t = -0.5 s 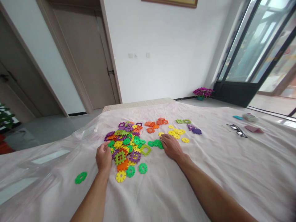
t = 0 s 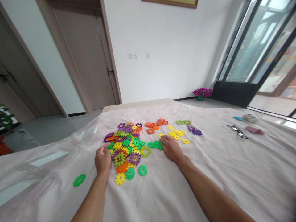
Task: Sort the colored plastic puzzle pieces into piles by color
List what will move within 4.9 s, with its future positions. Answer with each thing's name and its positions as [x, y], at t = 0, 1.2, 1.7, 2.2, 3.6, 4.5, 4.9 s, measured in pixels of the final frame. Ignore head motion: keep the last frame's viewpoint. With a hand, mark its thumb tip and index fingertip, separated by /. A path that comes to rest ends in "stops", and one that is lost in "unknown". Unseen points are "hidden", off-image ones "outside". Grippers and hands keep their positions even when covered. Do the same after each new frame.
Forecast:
lime green square frame piece: [145, 151] [145, 151] [145, 151] [143, 150] [180, 121] stops
purple square grid piece: [135, 159] [135, 159] [135, 159] [135, 159] [135, 159] [137, 157] [172, 129]
right hand: [161, 142]/[158, 140] [186, 130]/[184, 128] [152, 148]/[149, 143] [147, 153]/[146, 152] [181, 124]/[181, 119] [139, 156]/[139, 152] [174, 128]/[174, 127]

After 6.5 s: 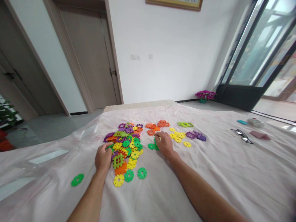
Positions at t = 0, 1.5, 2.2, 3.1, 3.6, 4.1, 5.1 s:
green round gear piece: [140, 147] [155, 142] [155, 139] stops
yellow round gear piece: [140, 152] [140, 152] [140, 154] [164, 134] [170, 133] hidden hidden
right hand: [156, 136]/[154, 136] [156, 136]/[156, 137] [140, 155]/[142, 150] [163, 134]/[163, 134] [171, 132]/[170, 129] [168, 138]/[164, 137] [178, 134]/[178, 131]

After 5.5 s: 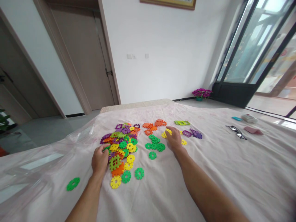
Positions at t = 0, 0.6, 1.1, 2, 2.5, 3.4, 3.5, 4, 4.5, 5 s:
green round gear piece: [139, 173] [139, 173] [143, 162] hidden hidden hidden hidden hidden hidden hidden
yellow round gear piece: [131, 158] [131, 158] [131, 158] [131, 158] [132, 157] [130, 159] [132, 156] [139, 145] [165, 133] hidden
right hand: [166, 131]/[165, 128] [140, 178]/[140, 170] [145, 161]/[143, 158] [127, 168]/[129, 163] [135, 155]/[131, 154] [128, 166]/[129, 159] [125, 173]/[126, 162] [141, 144]/[138, 143] [165, 132]/[163, 129] [131, 154]/[130, 144]

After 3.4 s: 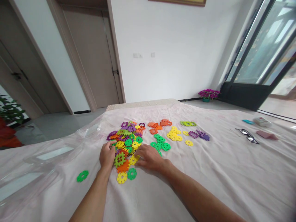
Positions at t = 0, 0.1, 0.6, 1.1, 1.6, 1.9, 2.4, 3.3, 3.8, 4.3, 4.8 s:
green round gear piece: [132, 174] [132, 174] [132, 174] [132, 174] [132, 174] [132, 174] [132, 174] [130, 175] [138, 156] hidden hidden
yellow round gear piece: [136, 157] [138, 154] [144, 144] [171, 133] hidden hidden hidden hidden hidden hidden hidden
yellow round gear piece: hidden hidden [135, 145] [135, 145] [136, 146] [138, 146] [160, 133] hidden hidden hidden hidden
right hand: [135, 164]/[135, 157] [131, 170]/[132, 159] [147, 142]/[144, 142] [171, 132]/[169, 129] [137, 152]/[136, 143] [138, 148]/[139, 147] [160, 132]/[160, 135] [129, 178]/[132, 168] [140, 155]/[138, 154] [136, 155]/[133, 148] [128, 162]/[125, 161]

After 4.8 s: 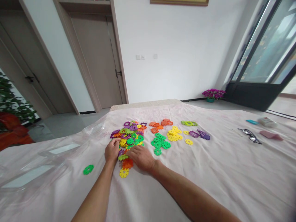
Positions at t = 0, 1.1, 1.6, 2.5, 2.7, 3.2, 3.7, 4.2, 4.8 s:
green round gear piece: [88, 170] [88, 170] [88, 170] [99, 162] [105, 162] hidden hidden hidden hidden
lime green square grid piece: [123, 157] [189, 122] stops
orange square frame piece: hidden [130, 164] [132, 161] [149, 137] [156, 130] stops
orange solid square piece: [128, 163] [128, 163] [131, 162] [135, 150] [135, 150] [135, 150] [135, 151] [143, 137] [154, 126]
left hand: [118, 142]/[120, 140] [122, 143]/[122, 139] [135, 169]/[130, 146] [115, 147]/[106, 145] [117, 139]/[115, 136] [115, 144]/[108, 143] [115, 143]/[112, 138] [119, 145]/[121, 141] [120, 145]/[122, 141]
right hand: [129, 158]/[126, 157] [175, 133]/[171, 129] [170, 134]/[166, 132] [152, 137]/[153, 143] [160, 130]/[157, 132] [156, 135]/[155, 135] [137, 154]/[133, 148] [148, 135]/[147, 138] [146, 139]/[142, 134]

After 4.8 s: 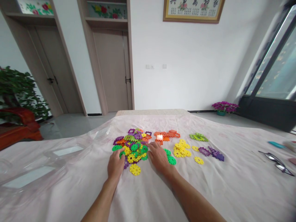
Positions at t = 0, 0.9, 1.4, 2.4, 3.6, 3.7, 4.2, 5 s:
purple square grid piece: [126, 163] [126, 163] [126, 163] [126, 163] [126, 163] [126, 163] [143, 152] [208, 147]
green round gear piece: [145, 149] [159, 148] hidden hidden hidden hidden hidden hidden
left hand: [122, 154]/[124, 149] [123, 154]/[125, 149] [135, 158]/[133, 148] [138, 160]/[140, 151] [123, 152]/[124, 146] [122, 153]/[122, 146] [124, 154]/[124, 148] [124, 155]/[125, 150]
right hand: [150, 151]/[146, 145] [161, 144]/[158, 144] [148, 152]/[145, 148] [141, 160]/[142, 158] [160, 144]/[160, 148] [153, 150]/[151, 149] [145, 154]/[143, 151] [209, 144]/[214, 140]

